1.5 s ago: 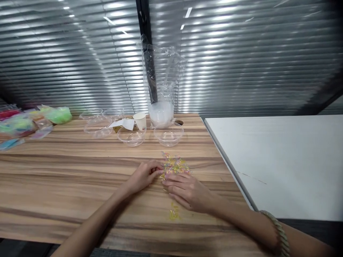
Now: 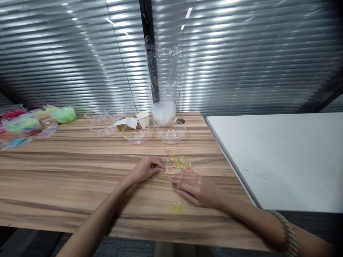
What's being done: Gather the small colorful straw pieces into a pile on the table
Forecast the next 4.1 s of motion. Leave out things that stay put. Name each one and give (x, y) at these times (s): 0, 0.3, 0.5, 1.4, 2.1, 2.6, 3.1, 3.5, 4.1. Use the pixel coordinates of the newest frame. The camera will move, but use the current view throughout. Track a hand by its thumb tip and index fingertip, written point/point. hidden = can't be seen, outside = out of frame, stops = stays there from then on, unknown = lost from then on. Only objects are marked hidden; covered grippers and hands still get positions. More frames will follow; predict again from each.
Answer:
left hand: (163, 170)/(165, 171) (160, 169)/(164, 171) (160, 170)/(164, 171) (157, 172)/(157, 172) (166, 185)/(164, 186) (161, 176)/(166, 168) (163, 197)/(166, 174) (163, 202)/(166, 178) (156, 212)/(153, 185)
right hand: (180, 192)/(174, 190) (193, 202)/(182, 194) (187, 202)/(176, 188) (188, 216)/(179, 204) (182, 200)/(174, 192) (171, 191)/(166, 173) (168, 195)/(162, 175) (177, 195)/(169, 179) (185, 230)/(172, 202)

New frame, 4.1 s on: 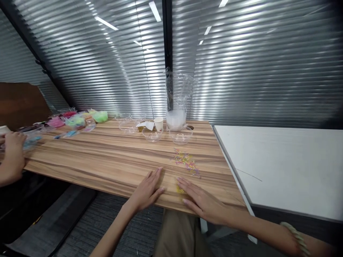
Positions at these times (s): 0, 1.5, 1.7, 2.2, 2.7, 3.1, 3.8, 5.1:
small multicolored straw pieces: (186, 161) (186, 161) (186, 161) (186, 161) (186, 161) (186, 161) (186, 161) (177, 156)
left hand: (164, 189)/(163, 169) (163, 184)/(157, 165) (164, 181)/(159, 163) (170, 192)/(169, 173) (183, 204)/(180, 177) (187, 194)/(188, 173) (192, 196)/(204, 193) (171, 157)/(176, 153)
right hand: (184, 202)/(176, 184) (186, 197)/(180, 177) (195, 198)/(193, 176) (201, 190)/(200, 173) (213, 183)/(210, 173) (214, 184)/(209, 176) (213, 181)/(209, 171) (181, 162)/(176, 160)

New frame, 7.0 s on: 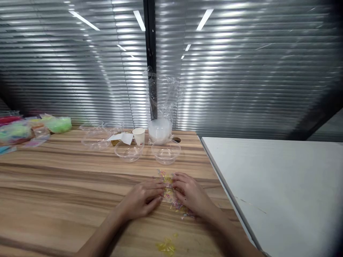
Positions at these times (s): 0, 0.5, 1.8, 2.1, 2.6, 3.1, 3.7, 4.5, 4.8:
left hand: (161, 198)/(169, 196) (163, 203)/(174, 201) (162, 198)/(169, 201) (154, 189)/(160, 190) (164, 197)/(168, 196) (166, 197)/(168, 198) (161, 194)/(165, 196) (160, 193)/(163, 197) (158, 190)/(161, 195)
right hand: (175, 190)/(169, 190) (170, 192)/(165, 193) (171, 190)/(166, 191) (172, 190)/(168, 191) (173, 195)/(172, 199) (172, 192)/(173, 196) (175, 186)/(171, 186) stops

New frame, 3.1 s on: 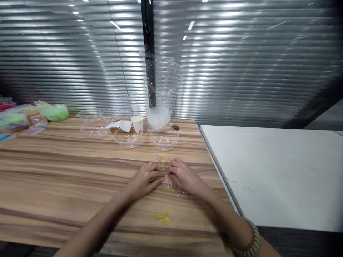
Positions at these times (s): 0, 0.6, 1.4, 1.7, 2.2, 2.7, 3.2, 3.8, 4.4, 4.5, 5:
left hand: (163, 179)/(165, 180) (158, 177)/(163, 178) (157, 175)/(161, 179) (156, 173)/(159, 177) (159, 175)/(157, 175) (158, 175)/(155, 173) (160, 175)/(155, 175) (156, 166)/(155, 167) (156, 172)/(156, 174) (156, 172)/(155, 175) (156, 168)/(154, 171)
right hand: (169, 175)/(169, 178) (171, 169)/(168, 170) (171, 168)/(169, 167) (172, 168)/(170, 169) (171, 164)/(169, 166) (172, 166)/(166, 166) (166, 165)/(162, 162) (165, 169)/(163, 168) (164, 175)/(161, 175) stops

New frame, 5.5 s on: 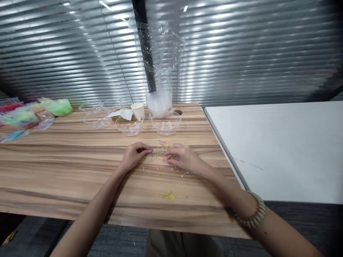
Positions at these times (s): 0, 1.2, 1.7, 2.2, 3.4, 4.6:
small multicolored straw pieces: (163, 156) (173, 152) (175, 156) (175, 156) (175, 156) (174, 153)
left hand: (152, 149)/(151, 151) (155, 201)/(161, 179) (177, 218)/(180, 183) (182, 221)/(190, 190) (184, 225)/(195, 198) (176, 201)/(181, 171)
right hand: (167, 161)/(163, 159) (170, 169)/(158, 180) (213, 181)/(202, 164) (209, 209)/(200, 181) (211, 221)/(194, 188) (194, 183)/(183, 175)

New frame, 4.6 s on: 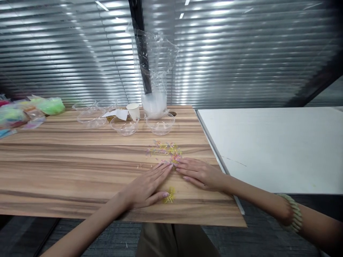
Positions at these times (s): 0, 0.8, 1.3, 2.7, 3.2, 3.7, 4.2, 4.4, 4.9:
left hand: (168, 196)/(174, 168) (170, 196)/(174, 167) (166, 203)/(171, 173) (168, 186)/(175, 165) (169, 184)/(175, 162) (167, 182)/(171, 161) (169, 183)/(172, 160) (172, 185)/(175, 160) (173, 180)/(175, 157)
right hand: (186, 179)/(175, 172) (187, 181)/(178, 179) (186, 183)/(173, 174) (187, 177)/(178, 169) (184, 179)/(174, 170) (188, 174)/(179, 169) (185, 177)/(175, 168) (183, 178)/(174, 163) unknown

